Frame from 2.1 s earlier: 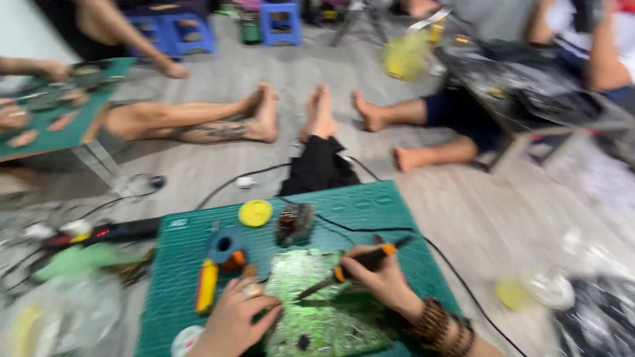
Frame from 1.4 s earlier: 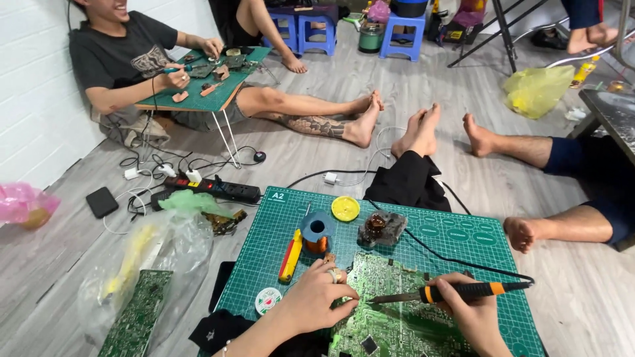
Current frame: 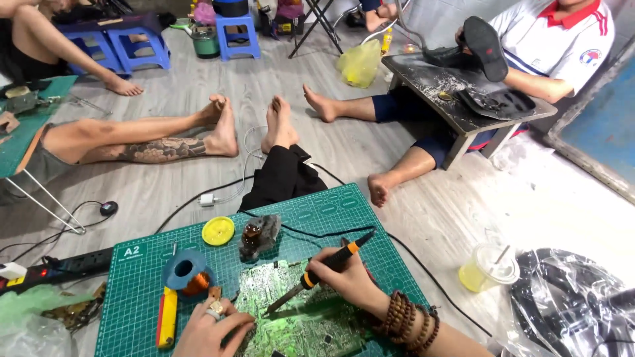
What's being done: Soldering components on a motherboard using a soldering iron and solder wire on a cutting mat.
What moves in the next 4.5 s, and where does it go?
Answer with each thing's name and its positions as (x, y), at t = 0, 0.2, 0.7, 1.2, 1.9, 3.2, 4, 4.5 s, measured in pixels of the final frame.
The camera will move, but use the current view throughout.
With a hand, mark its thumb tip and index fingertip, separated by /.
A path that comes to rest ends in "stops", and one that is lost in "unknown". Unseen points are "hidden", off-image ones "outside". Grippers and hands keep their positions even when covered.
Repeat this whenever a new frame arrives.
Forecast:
black and orange soldering iron: (323, 269) (336, 266) (367, 272) (374, 280) (314, 290) (316, 276) (374, 253) (377, 259)
left hand: (249, 328)/(249, 323) (262, 318)/(259, 312) (285, 311)/(286, 304) (287, 310)/(288, 304) (281, 317)/(285, 311) (271, 322)/(272, 319) (250, 295)/(248, 292) (259, 305)/(261, 302)
right hand: (311, 266)/(308, 268) (325, 261)/(321, 263) (359, 266)/(354, 267) (371, 272)/(365, 270) (304, 331)/(300, 310) (316, 314)/(308, 299) (398, 244)/(370, 236) (385, 247)/(375, 255)

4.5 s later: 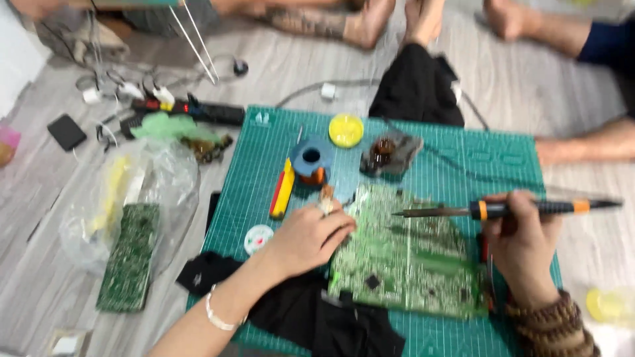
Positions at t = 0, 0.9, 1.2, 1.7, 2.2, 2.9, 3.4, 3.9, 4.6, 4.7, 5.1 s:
black and orange soldering iron: (496, 209) (474, 223) (474, 243) (464, 251) (461, 249) stops
left hand: (349, 230)/(351, 227) (349, 240)/(351, 240) (349, 242)/(344, 239) (357, 242)/(355, 240) (357, 244)/(355, 242) (357, 247)/(356, 243) stops
right hand: (512, 197)/(494, 204) (490, 202)/(473, 212) (483, 226)/(469, 231) (466, 235)/(454, 241) stops

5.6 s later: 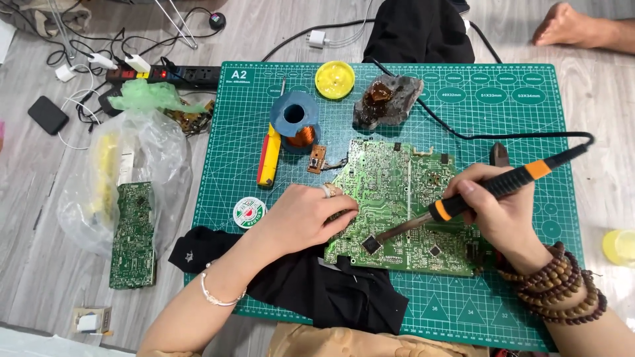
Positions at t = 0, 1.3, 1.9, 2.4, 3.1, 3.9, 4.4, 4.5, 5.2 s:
right hand: (462, 187)/(451, 194) (462, 183)/(450, 190) (458, 178)/(449, 195) (457, 177)/(447, 195) (453, 180)/(444, 198) (459, 173)/(450, 190) (462, 171)/(451, 187) stops

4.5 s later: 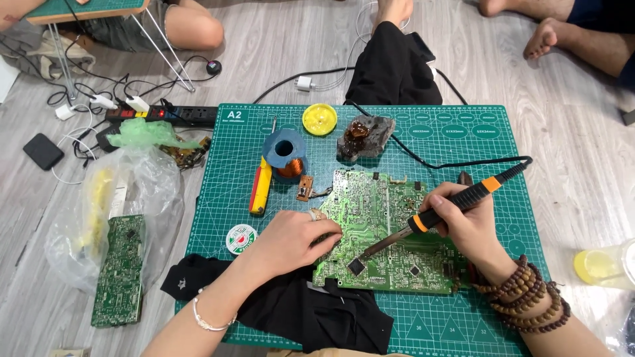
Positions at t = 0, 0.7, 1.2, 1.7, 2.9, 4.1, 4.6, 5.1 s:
black and orange soldering iron: (433, 217) (434, 220) (439, 223) (438, 223) (453, 208) (442, 199) (433, 200) (433, 203)
left hand: (336, 234)/(339, 235) (336, 235)/(339, 235) (336, 234)/(337, 234) (336, 234)/(337, 234) (333, 236)/(333, 230) (328, 215)/(330, 212) stops
right hand: (433, 196)/(425, 211) (435, 199)/(428, 214) (441, 200)/(434, 216) (439, 202)/(432, 218) (455, 191)/(441, 193) (453, 184)/(435, 189) (439, 188)/(422, 192) (440, 189)/(422, 193)

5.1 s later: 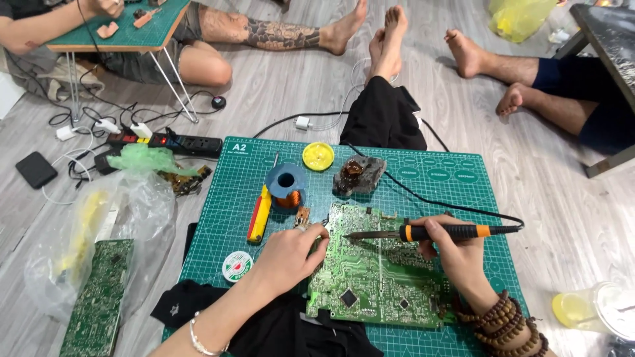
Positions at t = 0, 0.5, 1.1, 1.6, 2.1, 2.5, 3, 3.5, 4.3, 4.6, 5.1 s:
black and orange soldering iron: (423, 233) (423, 230) (424, 224) (420, 221) (399, 240) (378, 256) (379, 254) (381, 246) (396, 225) stops
left hand: (325, 241)/(325, 239) (320, 244)/(318, 241) (322, 250)/(323, 245) (323, 249)/(323, 247) (336, 263)/(340, 257) (345, 270)/(346, 263) (349, 267)/(349, 263) (344, 262)/(344, 258) (335, 253)/(334, 251) stops
right hand: (429, 221)/(413, 224) (428, 218)/(414, 221) (427, 219)/(416, 214) (422, 223)/(412, 211) (382, 264)/(378, 246) (363, 279)/(361, 265) (362, 276)/(359, 258) (368, 270)/(365, 253) (390, 233)/(398, 216) stops

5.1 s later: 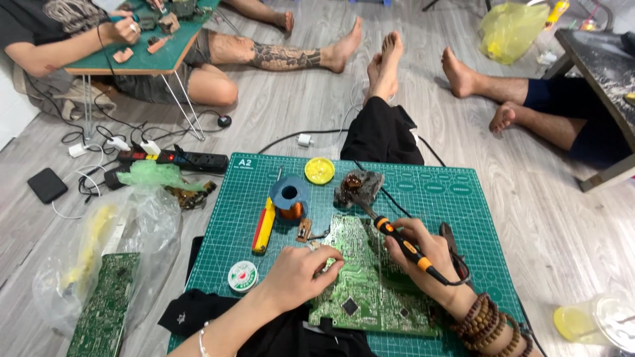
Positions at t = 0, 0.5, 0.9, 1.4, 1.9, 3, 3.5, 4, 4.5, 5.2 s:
black and orange soldering iron: (394, 235) (392, 236) (393, 233) (397, 233) (397, 233) (400, 239) (400, 238) (400, 237) (401, 238) (410, 233)
right hand: (388, 242)/(395, 223) (386, 244)/(393, 225) (387, 245)/(394, 226) (389, 244)/(399, 226) (392, 243)/(400, 225) (396, 248)/(403, 232) (395, 246)/(402, 231) (397, 246)/(402, 230) (396, 247)/(401, 231) (408, 235)/(411, 226)

